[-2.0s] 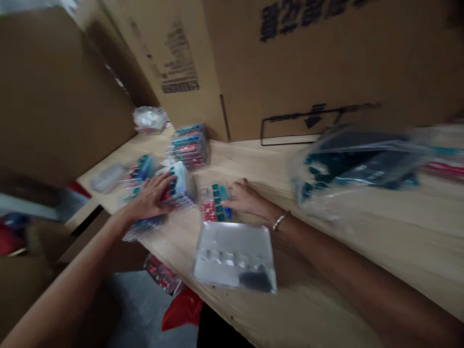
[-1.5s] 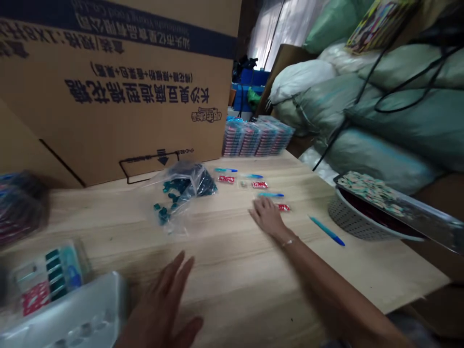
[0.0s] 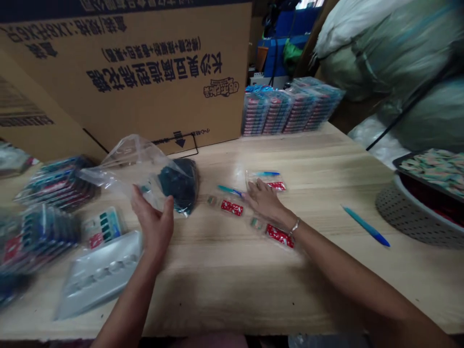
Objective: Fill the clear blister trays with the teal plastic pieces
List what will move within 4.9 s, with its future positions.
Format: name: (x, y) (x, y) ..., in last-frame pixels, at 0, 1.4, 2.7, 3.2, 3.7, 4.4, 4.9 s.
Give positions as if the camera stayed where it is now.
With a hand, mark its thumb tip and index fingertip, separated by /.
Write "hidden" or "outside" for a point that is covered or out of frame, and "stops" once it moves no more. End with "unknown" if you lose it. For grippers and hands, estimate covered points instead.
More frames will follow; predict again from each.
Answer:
blister pack with pen and red case: (227, 201) (216, 246) (218, 237) stops
blister pack with pen and red case: (265, 181) (246, 201) stops
clear blister tray: hidden hidden hidden hidden (147, 296) (204, 308) (202, 306)
right hand: (244, 194)/(249, 182) (210, 265)/(205, 246) (246, 281)/(237, 274) (248, 263)/(241, 245) (235, 265)/(230, 246) (220, 322)/(214, 292) (223, 320)/(213, 303)

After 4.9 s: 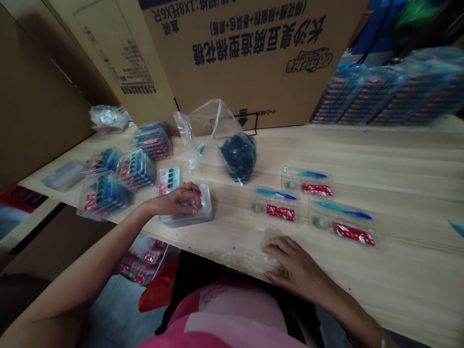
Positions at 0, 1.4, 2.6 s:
clear blister tray: (250, 253) (311, 261) (317, 263)
clear blister tray: (188, 202) (260, 246) (261, 246)
left hand: (197, 212)/(198, 210) (256, 255)/(257, 246) (197, 208)/(196, 205)
right hand: (269, 268)/(262, 254) (339, 286)/(333, 259) (340, 280)/(337, 257)

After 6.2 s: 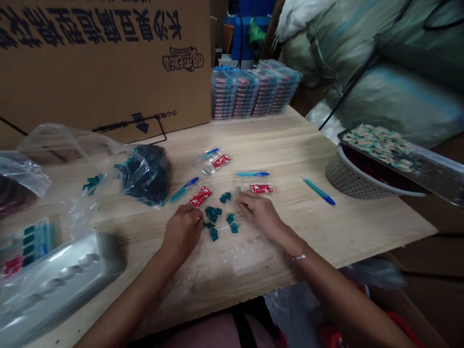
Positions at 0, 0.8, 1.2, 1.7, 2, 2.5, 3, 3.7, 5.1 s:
clear blister tray: (199, 271) (199, 271) (199, 271) (199, 271) (199, 271) (199, 271) (199, 271) (199, 271) (244, 257)
teal plastic piece: hidden (229, 224) (232, 284) (225, 265) stops
teal plastic piece: hidden hidden hidden (220, 242) (218, 239) (233, 274) (250, 309) (246, 323) (241, 269)
left hand: (200, 216)/(202, 220) (235, 234)/(226, 224) (232, 287)/(229, 269) (209, 236)/(216, 237) (206, 238)/(213, 236) (232, 266)/(222, 261) (246, 292)/(236, 294) (244, 296)/(236, 294) (225, 265)/(233, 267)
right hand: (240, 203)/(236, 209) (234, 234)/(233, 235) (235, 288)/(235, 292) (228, 258)/(223, 259) (220, 240)/(218, 241) (232, 264)/(235, 270) (245, 296)/(242, 287) (246, 300)/(243, 304) (237, 263)/(236, 263)

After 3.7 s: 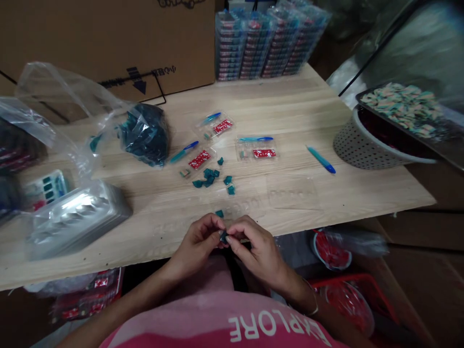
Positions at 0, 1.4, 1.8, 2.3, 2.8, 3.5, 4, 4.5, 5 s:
clear blister tray: (237, 209) (235, 211) (236, 208) (232, 225) (232, 225) (232, 225) (232, 225) (234, 218) (234, 209)
teal plastic piece: (223, 237) (227, 211) stops
teal plastic piece: (231, 190) (231, 190) (231, 190) (227, 198) (226, 187) (223, 183) (228, 199) (233, 220) (233, 214)
left hand: (229, 232)/(223, 232) (217, 216)/(224, 218) (219, 217)/(223, 216) (234, 205)/(229, 198) (209, 183)/(212, 187) (226, 187)/(216, 194) (232, 200)/(217, 204) (214, 213)/(218, 214) (191, 186)/(194, 189)
right hand: (231, 236)/(228, 238) (228, 214)/(228, 215) (233, 194)/(229, 193) (229, 203)/(231, 198) (225, 188)/(230, 187) (222, 191)/(230, 188) (228, 206)/(234, 202) (234, 226)/(233, 229) (231, 201)/(227, 205)

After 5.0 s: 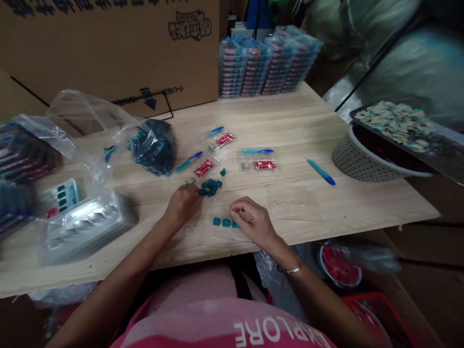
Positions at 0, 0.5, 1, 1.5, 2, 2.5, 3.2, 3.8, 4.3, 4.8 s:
teal plastic piece: (201, 191) (213, 205) (226, 236) (228, 233) (233, 240) (228, 236) (226, 240) (222, 242) (244, 269) (244, 224)
left hand: (197, 196)/(199, 199) (214, 213)/(208, 213) (226, 243)/(219, 240) (228, 241)/(220, 240) (233, 245)/(225, 243) (231, 236)/(224, 234) (224, 244)/(234, 239) (226, 247)/(229, 244) (248, 267)/(235, 261) (223, 238)/(225, 237)
right hand: (234, 211)/(231, 215) (218, 208)/(216, 207) (228, 237)/(228, 235) (233, 234)/(230, 235) (237, 242)/(243, 243) (232, 240)/(232, 238) (232, 242)/(231, 245) (229, 249)/(227, 247) (244, 277)/(241, 266) (247, 228)/(243, 232)

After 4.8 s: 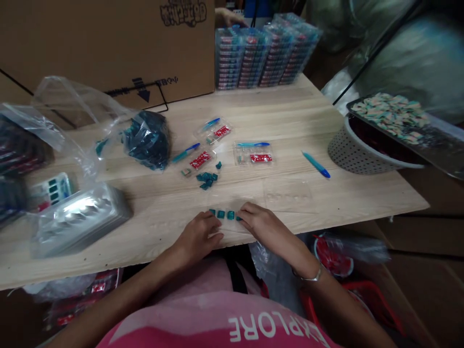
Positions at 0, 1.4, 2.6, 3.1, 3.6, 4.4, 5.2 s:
clear blister tray: (231, 214) (239, 209) (224, 210) stops
teal plastic piece: hidden hidden (179, 247) (186, 224) stops
teal plastic piece: hidden hidden hidden hidden (196, 181) (187, 193) (156, 222)
left hand: (218, 230)/(220, 230) (220, 212)/(225, 214) (181, 246)/(184, 251) (172, 226)/(178, 228) (186, 199)/(189, 192) (189, 200)/(186, 191) (160, 228)/(153, 221)
right hand: (241, 220)/(237, 224) (247, 212)/(243, 202) (191, 253)/(185, 249) (190, 219)/(193, 223) (202, 186)/(197, 185) (193, 194)/(190, 195) (209, 253)/(206, 260)

